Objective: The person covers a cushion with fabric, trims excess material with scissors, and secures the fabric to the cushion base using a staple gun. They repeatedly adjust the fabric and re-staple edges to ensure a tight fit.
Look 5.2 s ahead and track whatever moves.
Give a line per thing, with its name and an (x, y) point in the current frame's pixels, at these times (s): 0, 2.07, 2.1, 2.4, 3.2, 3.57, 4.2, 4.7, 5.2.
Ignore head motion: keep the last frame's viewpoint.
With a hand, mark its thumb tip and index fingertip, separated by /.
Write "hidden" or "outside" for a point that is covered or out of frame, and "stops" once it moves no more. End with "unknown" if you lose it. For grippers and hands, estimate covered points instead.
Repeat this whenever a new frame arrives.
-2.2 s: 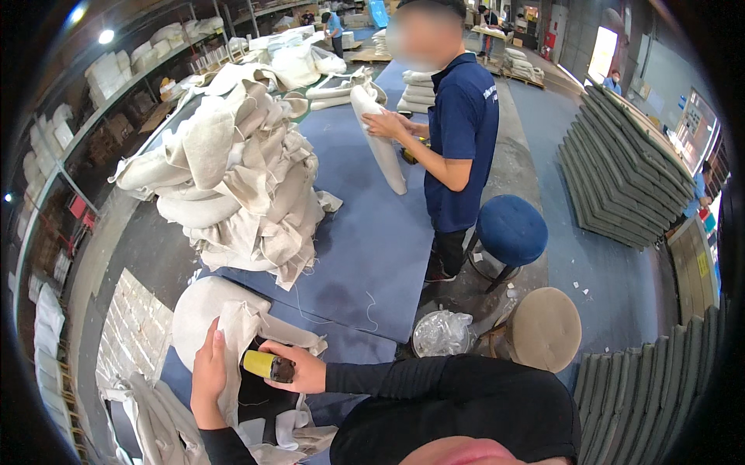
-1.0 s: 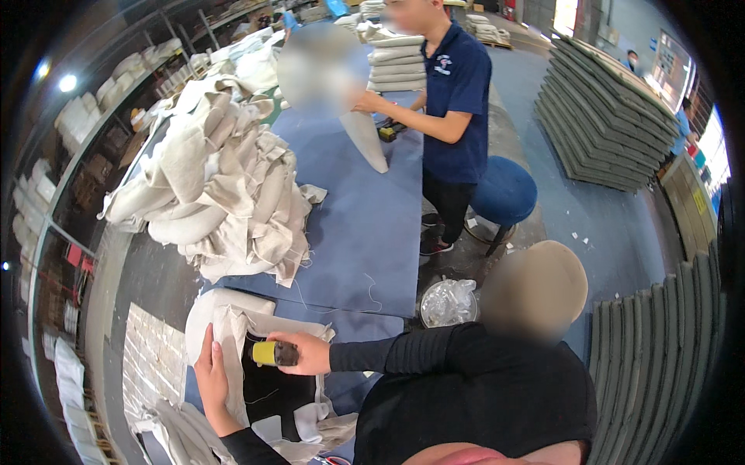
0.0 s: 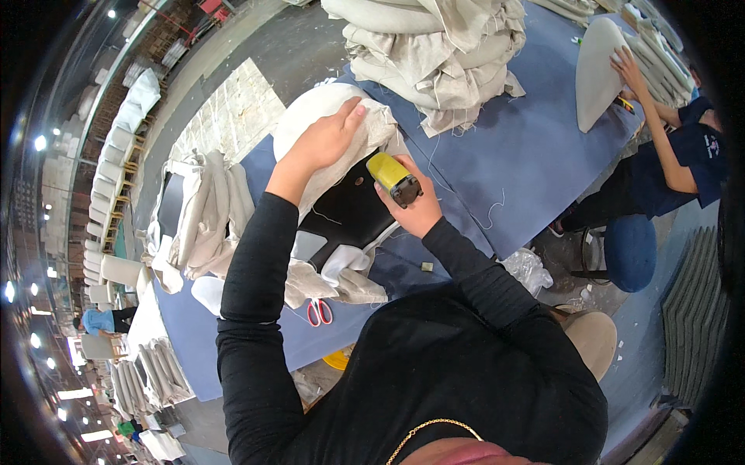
beige fabric-covered cushion with black base: (340, 203) (340, 222) (340, 215) (328, 232) (290, 300) (289, 299) (288, 297) (288, 295) (319, 259)
yellow pneumatic staple gun: (392, 178) (368, 189) (368, 191) (412, 208) hidden hidden hidden hidden hidden
left hand: (362, 109)/(353, 109) (354, 126)/(341, 102) (353, 132)/(340, 105) (352, 193)/(321, 168) (310, 228)/(281, 220) (307, 233)/(279, 225) (300, 230)/(276, 221) (309, 212)/(283, 197) (390, 195)/(365, 154)
right hand: (376, 188)/(388, 163) (372, 206)/(367, 162) (372, 211)/(365, 166) (414, 228)/(412, 205) (331, 339)/(314, 325) (328, 360)/(310, 348) (331, 366)/(313, 354) (340, 331)/(325, 316) (411, 266)/(407, 242)

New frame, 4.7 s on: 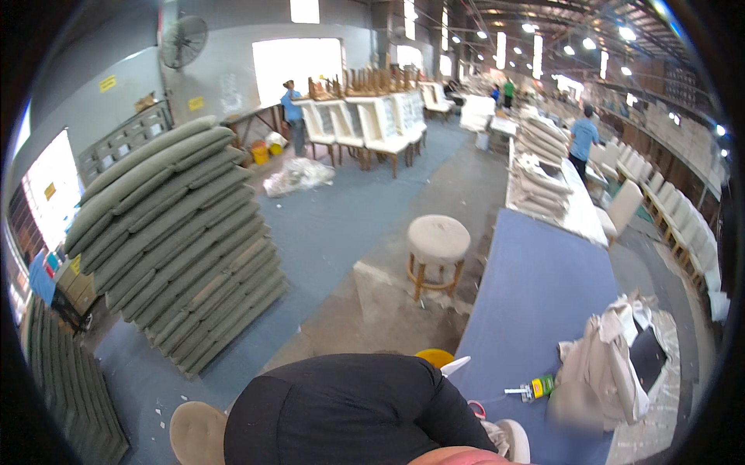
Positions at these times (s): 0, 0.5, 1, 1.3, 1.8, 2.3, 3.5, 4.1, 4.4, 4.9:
beige fabric-covered cushion with black base: (510, 442) outside outside outside outside outside outside outside outside outside
right hand: (446, 424)/(467, 420) outside outside outside outside outside unknown

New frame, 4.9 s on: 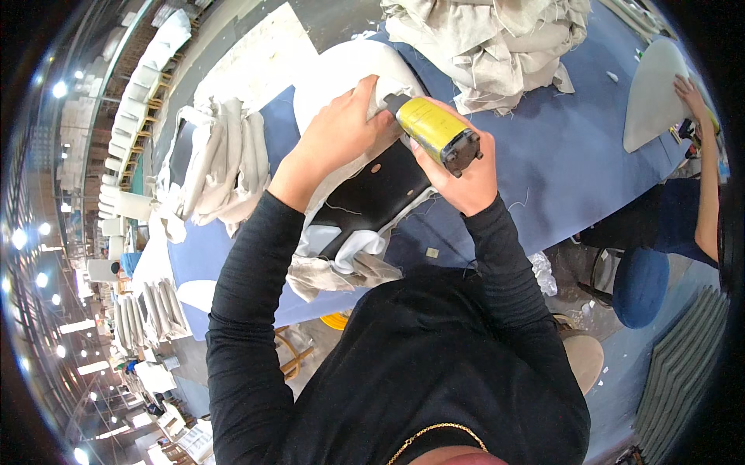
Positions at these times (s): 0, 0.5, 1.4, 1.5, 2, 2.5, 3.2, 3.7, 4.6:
beige fabric-covered cushion with black base: (363, 192) (362, 191) (360, 198) (362, 198) (323, 300) (365, 277) (411, 262) (401, 239) (437, 185)
yellow pneumatic staple gun: (435, 131) (436, 134) (456, 158) (476, 186) (533, 199) (527, 204) stops
left hand: (387, 113)/(371, 81) (388, 116)/(370, 81) (386, 133)/(364, 88) (378, 167)/(353, 117) (328, 312)/(329, 279) (280, 272)/(266, 244) (390, 237)/(402, 202) (384, 217)/(376, 169) (306, 264)/(301, 263)
right hand: (418, 148)/(422, 105) (422, 149)/(425, 110) (435, 167)/(439, 132) (459, 196)/(458, 162) (533, 199)/(540, 174) (455, 243)/(446, 249) (449, 367)/(473, 303) (462, 324)/(470, 267) (525, 98)/(510, 70)

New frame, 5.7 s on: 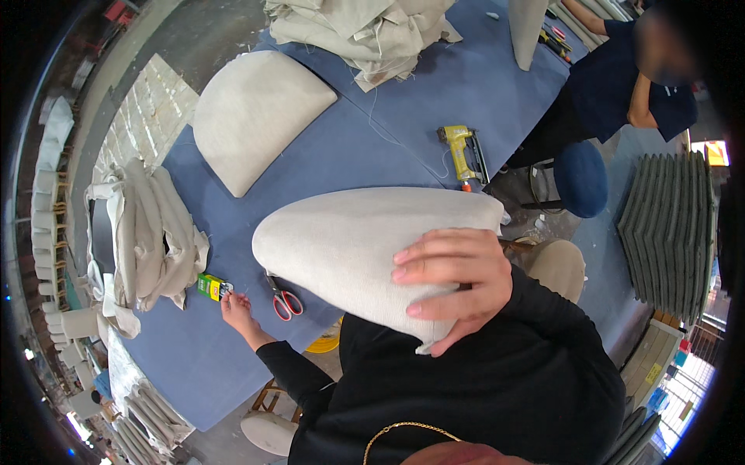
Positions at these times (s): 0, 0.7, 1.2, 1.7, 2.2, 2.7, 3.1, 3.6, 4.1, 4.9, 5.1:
beige fabric-covered cushion with black base: (378, 256) (366, 149) (354, 165) (368, 146) (376, 169) (341, 159) (367, 154) (364, 175) (427, 169) (408, 177) (408, 177)
thin metal stuffing rod: (229, 295) (304, 238) (335, 189) (294, 206) (240, 232) hidden hidden hidden outside (323, 32) (323, 44)
tuft of white fiber stuffing: hidden hidden hidden hidden hidden hidden hidden hidden outside (390, 92) (393, 81)
small tuft of white fiber stuffing: hidden hidden hidden hidden hidden hidden hidden hidden hidden (449, 49) (448, 93)
left hand: (232, 293)/(233, 291) (299, 226)/(287, 222) (348, 191)/(345, 191) (285, 153)/(270, 147) (236, 227)/(247, 233) unknown
right hand: (427, 352)/(411, 304) (413, 6)/(407, 1) (394, 9)/outside (411, 55)/(410, 22) (450, 90)/(434, 52) (394, 155)/(380, 115) (430, 154)/(414, 116) (431, 171)/(418, 132) (485, 72)/(444, 27) (442, 42)/(428, 45) (445, 84)/(431, 77)

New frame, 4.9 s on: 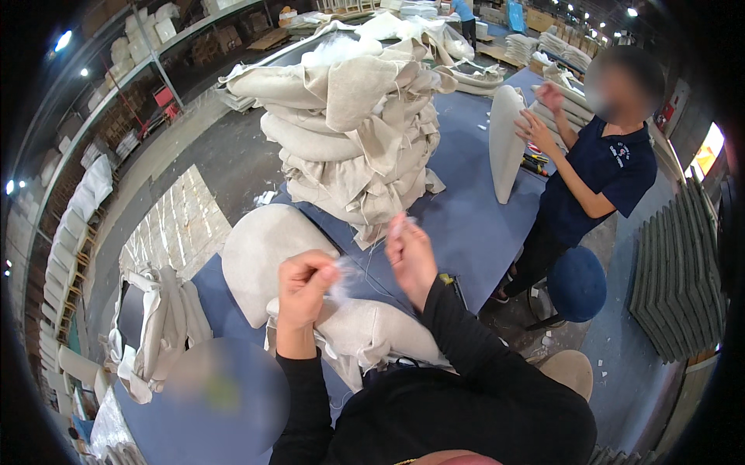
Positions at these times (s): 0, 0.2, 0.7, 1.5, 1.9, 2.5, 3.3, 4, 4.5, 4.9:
beige fabric-covered cushion with black base: (363, 332) (363, 332) (362, 344) (345, 334) (348, 327) (341, 320) (352, 324) (354, 347) (355, 359) (356, 360)
thin metal stuffing rod: (301, 238) (304, 243) (310, 255) (382, 312) (385, 297) (377, 307) (389, 301) hidden hidden hidden
tuft of white fiber stuffing: (342, 279) (353, 264) (346, 262) (385, 319) (385, 312) (385, 317) hidden hidden hidden hidden
small tuft of white fiber stuffing: (404, 224) (400, 264) hidden hidden hidden hidden hidden hidden hidden hidden
left hand: (333, 268)/(337, 264) (341, 249)/(346, 248) (337, 264)/(328, 254) (375, 314)/(360, 305) (360, 323)/(359, 315) (361, 313)/(358, 311) (367, 320)/(366, 320) (343, 371)/(336, 367) (351, 392)/(346, 384) (352, 394)/(348, 384)
right hand: (398, 219)/(388, 224) (396, 258)/(386, 254) (404, 347)/(388, 311) (375, 297)/(373, 287) (379, 286)/(381, 273) (375, 316)/(377, 302) (392, 282)/(392, 273) (402, 389)/(391, 336) (396, 402)/(390, 358) (402, 407)/(390, 360)

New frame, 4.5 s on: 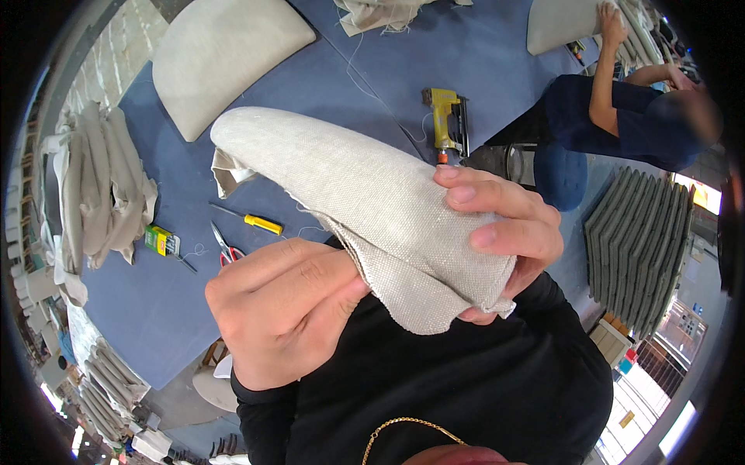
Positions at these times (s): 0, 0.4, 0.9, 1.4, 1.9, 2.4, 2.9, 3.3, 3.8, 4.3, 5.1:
beige fabric-covered cushion with black base: (372, 209) (374, 210) (373, 207) (371, 203) (369, 205) (372, 238) (373, 216) (287, 167) (295, 151) (246, 180) (250, 169)
yellow pneumatic staple gun: (445, 116) (445, 116) (445, 116) (445, 116) (445, 116) (445, 116) (445, 116) (445, 116) (445, 116) (446, 105) (334, 110)
thin metal stuffing rod: hidden hidden hidden hidden hidden (292, 114) (431, 95) (442, 32) (405, 68) (417, 74) (417, 74)
small tuft of white fiber stuffing: hidden hidden (514, 229) (512, 221) (509, 224) (502, 176) (487, 115) (492, 56) (409, 82) (423, 85) (423, 85)
left hand: (358, 276)/(354, 263) (359, 278)/(358, 264) (351, 281)/(355, 267) (347, 290)/(347, 275) (343, 297)/(341, 284) (277, 134)/(277, 122) (312, 187)/(278, 134) (274, 271)/(206, 221) (270, 214)/(224, 151) (238, 148)/(192, 77) (240, 37)/(216, 14)
right hand: (439, 301)/(472, 231) (445, 308)/(472, 236) (458, 304)/(497, 245) (463, 309)/(546, 215) (467, 308)/(542, 213) (449, 268)/(396, 194) (378, 83)/(351, 87) (442, 10)/(419, 3) (408, 81)/(411, 58) (435, 124)/(448, 94) (293, 132)/(287, 81)

